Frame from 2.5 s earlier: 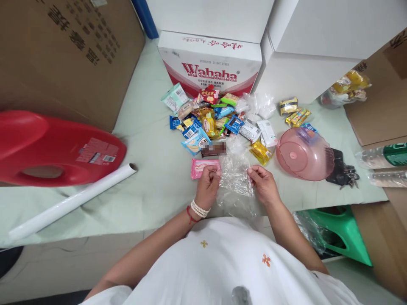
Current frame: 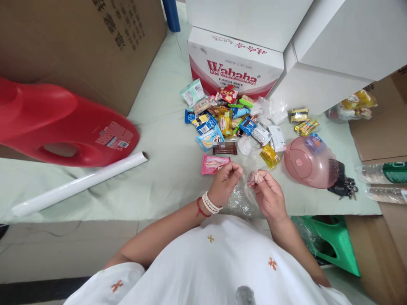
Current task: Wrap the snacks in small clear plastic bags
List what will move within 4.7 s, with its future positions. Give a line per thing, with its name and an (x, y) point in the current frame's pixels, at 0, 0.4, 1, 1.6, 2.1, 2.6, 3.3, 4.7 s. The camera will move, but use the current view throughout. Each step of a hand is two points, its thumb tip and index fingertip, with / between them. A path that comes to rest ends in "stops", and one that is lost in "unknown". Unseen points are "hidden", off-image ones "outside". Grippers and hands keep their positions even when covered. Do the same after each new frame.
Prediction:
clear plastic bag: (244, 191) (245, 194) (246, 189) (241, 185) (236, 192) (240, 190) (237, 189) (240, 202)
left hand: (246, 169)/(242, 175) (252, 174)/(247, 179) (247, 170)/(241, 174) (218, 155)/(216, 161) (225, 173)/(223, 184) (217, 173)/(214, 185) (209, 171)/(209, 183) (219, 212)/(223, 191)
right hand: (259, 176)/(253, 182) (259, 178)/(254, 184) (267, 175)/(263, 182) (258, 175)/(258, 180) (253, 177)/(254, 181) (272, 179)/(272, 181) (254, 206)/(256, 208) (222, 172)/(221, 165)

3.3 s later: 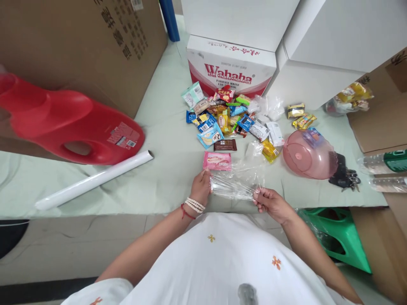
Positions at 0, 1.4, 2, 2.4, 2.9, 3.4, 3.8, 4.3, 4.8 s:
clear plastic bag: (237, 181) (241, 195) (237, 189) (233, 193) (231, 191) (225, 192) (229, 183) (223, 180) (224, 181)
pink wafer packet: (218, 161) (214, 162) (216, 166) (215, 167) (243, 178) (234, 177) (226, 182) stops
left hand: (209, 166)/(210, 178) (221, 205)/(224, 186) (215, 204)/(219, 183) (213, 193)/(219, 182) (207, 192)/(215, 177) (211, 189)/(210, 170) (207, 189)/(206, 169) stops
right hand: (254, 196)/(256, 199) (222, 166)/(221, 160) (228, 152)/(228, 153) (216, 164)/(219, 164) (244, 168)/(246, 170) (233, 171)/(231, 171) (217, 103)/(216, 106) unknown

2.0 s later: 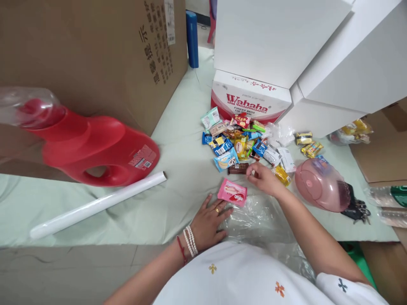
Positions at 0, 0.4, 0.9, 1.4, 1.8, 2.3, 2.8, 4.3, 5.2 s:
clear plastic bag: (254, 219) (251, 223) (247, 220) (241, 222) (246, 212) (240, 208) (241, 209) (243, 213) (241, 202)
pink wafer packet: (233, 192) (232, 193) (266, 211) (252, 206) (241, 209) (241, 209) (241, 209) (241, 213) (243, 212)
left hand: (230, 235)/(234, 211) (229, 222)/(234, 209) (222, 221)/(231, 203) (226, 217)/(226, 196) (222, 217)/(222, 194) (222, 215)/(221, 194) (222, 215)/(221, 194) (209, 222)/(221, 206) (209, 197)/(208, 194)
right hand: (246, 179)/(245, 179) (232, 190)/(234, 189) (269, 201)/(267, 201) (253, 200)/(249, 199) (241, 132)/(237, 134) unknown

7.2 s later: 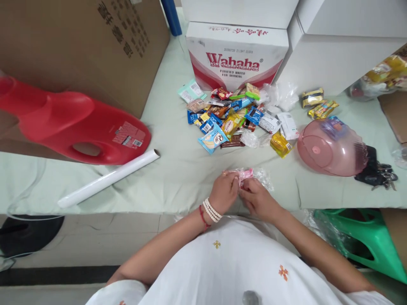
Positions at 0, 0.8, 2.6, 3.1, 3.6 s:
clear plastic bag: (249, 178) (239, 174) (310, 134) stops
pink wafer packet: (244, 177) (237, 174) (312, 146) stops
pink wafer packet: (244, 175) (237, 171) (311, 131) stops
yellow snack packet: (323, 109) (323, 109) hidden (362, 110) (316, 135)
left hand: (236, 178)/(241, 180) (235, 176)/(232, 176) (198, 191)/(200, 188) stops
right hand: (247, 195)/(235, 191) (245, 185)/(240, 185) unknown

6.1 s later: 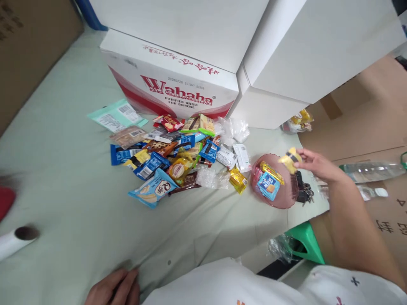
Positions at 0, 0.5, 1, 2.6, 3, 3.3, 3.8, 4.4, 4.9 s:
yellow and black snack packet: (291, 160) (281, 192) (290, 163) stops
pink plastic bowl: (274, 181) (274, 181) (276, 181) (280, 158) stops
white snack packet: (242, 158) (242, 158) (242, 158) (270, 152) stops
clear plastic bag: (212, 178) (212, 178) (212, 178) (212, 178) (212, 178) (206, 179) (207, 211) (193, 216) (202, 240)
right hand: (291, 164)/(288, 154) (282, 191)/(278, 185) (275, 207)/(271, 201) (272, 150)/(273, 150) (253, 162)/(248, 159) (211, 187)/(208, 187) (222, 214)/(213, 213) (220, 207)/(221, 204) (238, 209)/(239, 210)

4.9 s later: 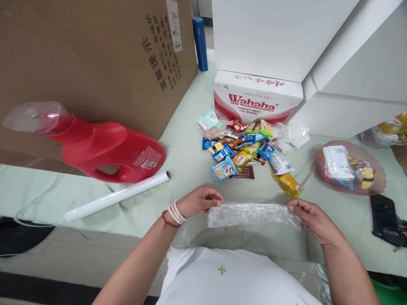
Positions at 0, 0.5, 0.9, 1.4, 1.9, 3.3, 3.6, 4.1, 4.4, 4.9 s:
clear plastic bag: (253, 214) (260, 197) (248, 196) (255, 208) (253, 212) (260, 213) (261, 215) (253, 201) (250, 196) (244, 206)
left hand: (225, 204)/(221, 204) (246, 199)/(242, 204) (228, 203)/(227, 197) (242, 188)/(241, 192) (235, 195)/(236, 202) unknown
right hand: (289, 204)/(289, 208) (244, 203)/(245, 206) (262, 210)/(262, 214) (271, 224)/(272, 229) (258, 197)/(261, 203) (283, 214)/(281, 218) (266, 202)/(264, 203) (274, 195)/(273, 196) (273, 198)/(273, 199) (260, 199)/(261, 205)

